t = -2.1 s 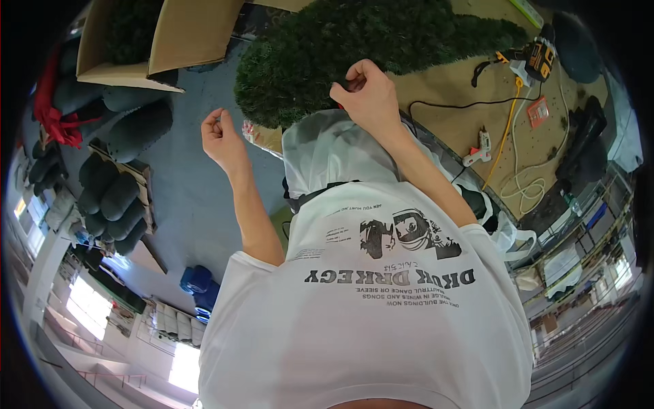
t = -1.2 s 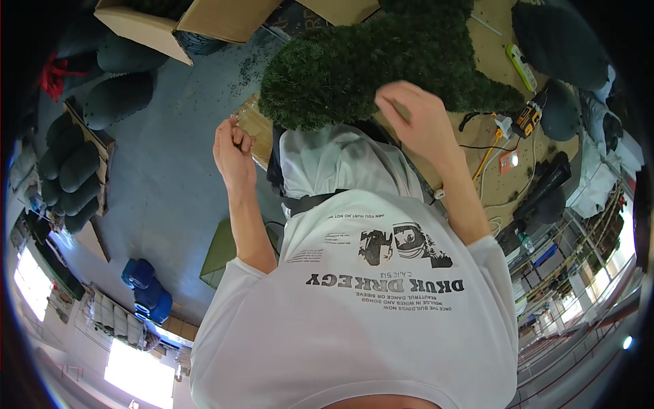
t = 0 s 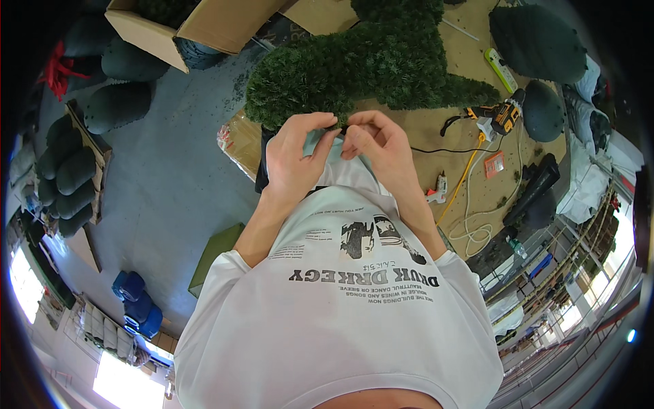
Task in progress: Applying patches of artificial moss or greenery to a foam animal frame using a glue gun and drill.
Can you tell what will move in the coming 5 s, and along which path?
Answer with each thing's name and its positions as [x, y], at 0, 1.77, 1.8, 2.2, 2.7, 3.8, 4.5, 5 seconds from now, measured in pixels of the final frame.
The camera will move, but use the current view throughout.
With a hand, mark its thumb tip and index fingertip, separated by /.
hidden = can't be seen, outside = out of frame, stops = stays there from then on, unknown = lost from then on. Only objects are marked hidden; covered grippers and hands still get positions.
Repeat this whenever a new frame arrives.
white and orange glue gun: [439, 190] [439, 190] [439, 190] [439, 190] [439, 190] [436, 196] [419, 110] [349, 88]
small green moss patch: [339, 125] [312, 90] [311, 90] [317, 89] [313, 97] hidden hidden hidden
left hand: [332, 131]/[328, 115] [300, 111]/[302, 88] [300, 111]/[301, 89] [298, 112]/[303, 92] [293, 104]/[301, 79] [285, 101]/[297, 82] [293, 106]/[304, 86] [299, 108]/[307, 87]
right hand: [347, 132]/[348, 125] [311, 92]/[309, 81] [310, 94]/[307, 82] [315, 95]/[311, 84] [317, 104]/[315, 91] [426, 192]/[424, 198] [404, 135]/[400, 122] [351, 117]/[349, 109]

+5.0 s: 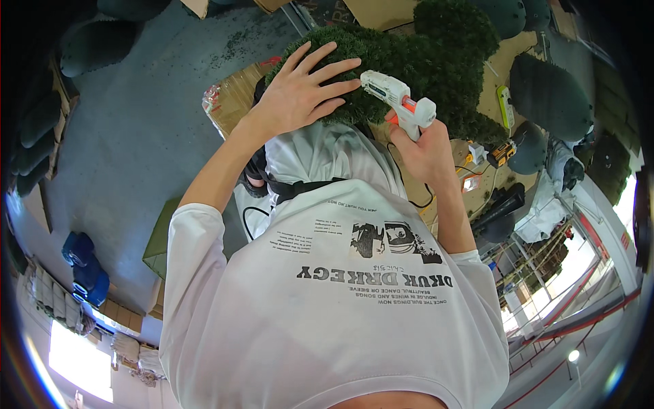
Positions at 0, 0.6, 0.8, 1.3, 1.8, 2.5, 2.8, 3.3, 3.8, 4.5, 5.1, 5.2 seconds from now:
white and orange glue gun: [401, 101] [398, 98] [398, 98] [397, 96] [398, 98] [395, 100] [455, 139] [425, 195] [432, 191] hidden hidden hidden
small green moss patch: hidden hidden hidden hidden hidden hidden hidden hidden hidden [426, 132] [385, 95] [370, 79]
right hand: [395, 130]/[392, 120] [398, 127]/[397, 123] [397, 127]/[397, 125] [398, 126]/[397, 123] [398, 126]/[398, 124] [395, 129]/[398, 125] [430, 159]/[428, 150] [416, 192]/[412, 193] [422, 187]/[414, 186] [430, 137]/[427, 117] [392, 98]/[389, 83] [371, 82]/[369, 69]

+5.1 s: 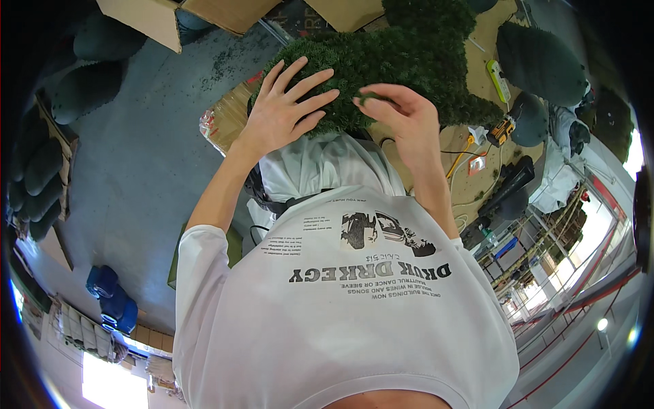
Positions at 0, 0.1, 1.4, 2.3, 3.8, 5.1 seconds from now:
small green moss patch: [366, 99] [347, 86] [343, 83] [339, 82] hidden hidden
left hand: [319, 111]/[335, 92] [320, 111]/[334, 92] [321, 114]/[334, 96] [320, 111]/[334, 93] [317, 79]/[300, 73] [319, 94]/[287, 59]
right hand: [372, 101]/[368, 85] [349, 89]/[346, 75] [343, 84]/[346, 77] [338, 80]/[358, 76] [334, 83]/[353, 80] [396, 150]/[391, 152]

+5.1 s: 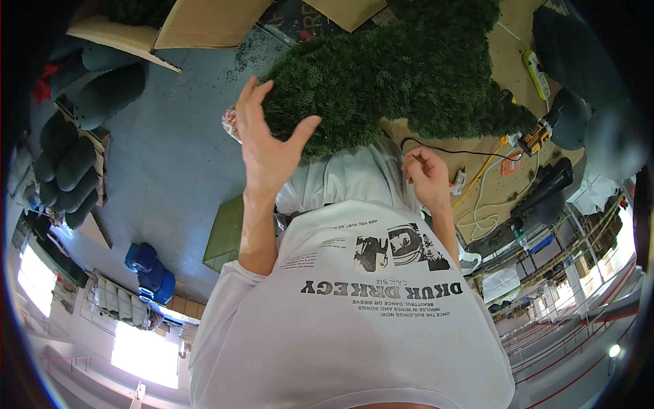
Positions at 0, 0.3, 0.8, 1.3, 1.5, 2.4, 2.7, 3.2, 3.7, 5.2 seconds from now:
small green moss patch: hidden hidden hidden [286, 125] [284, 168] hidden hidden hidden hidden hidden
small green moss patch: hidden hidden hidden hidden hidden hidden hidden hidden [361, 7] [336, 108]
left hand: [310, 114]/[270, 82] [317, 119]/[273, 80] [309, 120]/[306, 107] [279, 135]/[273, 128] [273, 180]/[278, 168] outside [168, 3]/outside outside outside [309, 134]/[319, 121]
right hand: [409, 160]/[403, 161] [375, 133]/[379, 110] [403, 194]/[405, 191] [423, 172]/[427, 173] [415, 174]/[419, 172] [416, 181]/[417, 181] [411, 201]/[409, 196] [413, 203]/[410, 201] [420, 163]/[428, 141] [338, 110]/[341, 100]

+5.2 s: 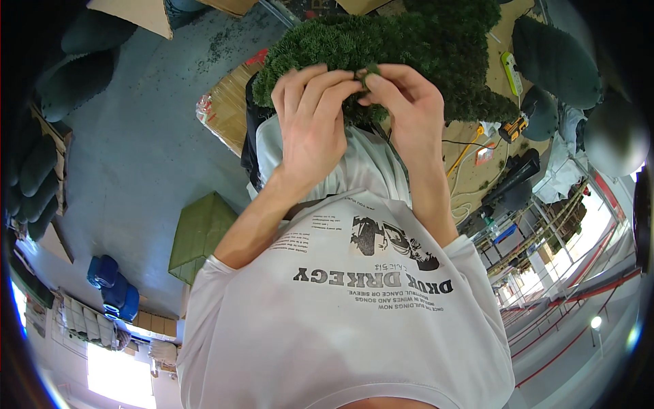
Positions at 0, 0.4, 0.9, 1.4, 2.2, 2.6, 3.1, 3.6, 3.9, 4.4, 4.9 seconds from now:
moss-covered animal frame: [414, 49] [414, 49] [414, 49] [414, 49] [414, 49] [414, 49] [414, 49] [414, 49] [414, 49] [422, 60] [420, 58]
small green moss patch: [367, 76] [355, 75] [354, 74] [350, 73] [353, 71] [357, 71] [358, 70] hidden hidden hidden hidden
left hand: [333, 101]/[350, 85] [315, 106]/[340, 80] [319, 105]/[340, 86] [318, 103]/[341, 82] [321, 103]/[343, 84] [322, 105]/[343, 87] [324, 100]/[346, 83] [318, 95]/[336, 79] [277, 81]/[274, 87] [328, 82]/[295, 76] [322, 82]/[291, 78]
right hand: [369, 79]/[368, 70] [362, 75]/[358, 71] [358, 76]/[360, 73] [355, 76]/[357, 74] [356, 75]/[361, 75] [360, 69]/[366, 69] [358, 69]/[387, 75] [348, 70]/[377, 79] [362, 70]/[374, 80] [343, 74]/[364, 83] [347, 72]/[365, 83]

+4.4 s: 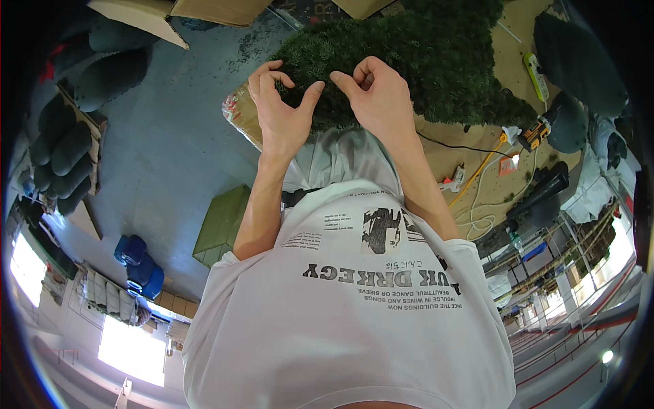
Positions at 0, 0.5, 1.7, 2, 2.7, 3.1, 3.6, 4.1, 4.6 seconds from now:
white and orange glue gun: [454, 181] [454, 181] [454, 181] [454, 181] [454, 181] [454, 181] [450, 176] [447, 175] [482, 193]
moss-covered animal frame: [417, 59] [417, 57] [419, 67] [415, 72] [421, 66] [423, 67] [430, 66] [410, 63] [410, 63]
left hand: [321, 87]/[289, 83] [316, 87]/[285, 85] [314, 79]/[283, 66] [305, 74]/[271, 63] [303, 75]/[271, 67] [302, 75]/[272, 70] [308, 70]/[278, 65] [240, 61]/[253, 62] [286, 58]/[310, 42]
right hand: [333, 79]/[357, 87] [337, 76]/[357, 86] [337, 77]/[354, 83] [415, 110]/[411, 113] [399, 137]/[397, 140] [443, 153]/[440, 154] [433, 169]/[431, 174] [435, 173]/[439, 175] [466, 198]/[464, 191]

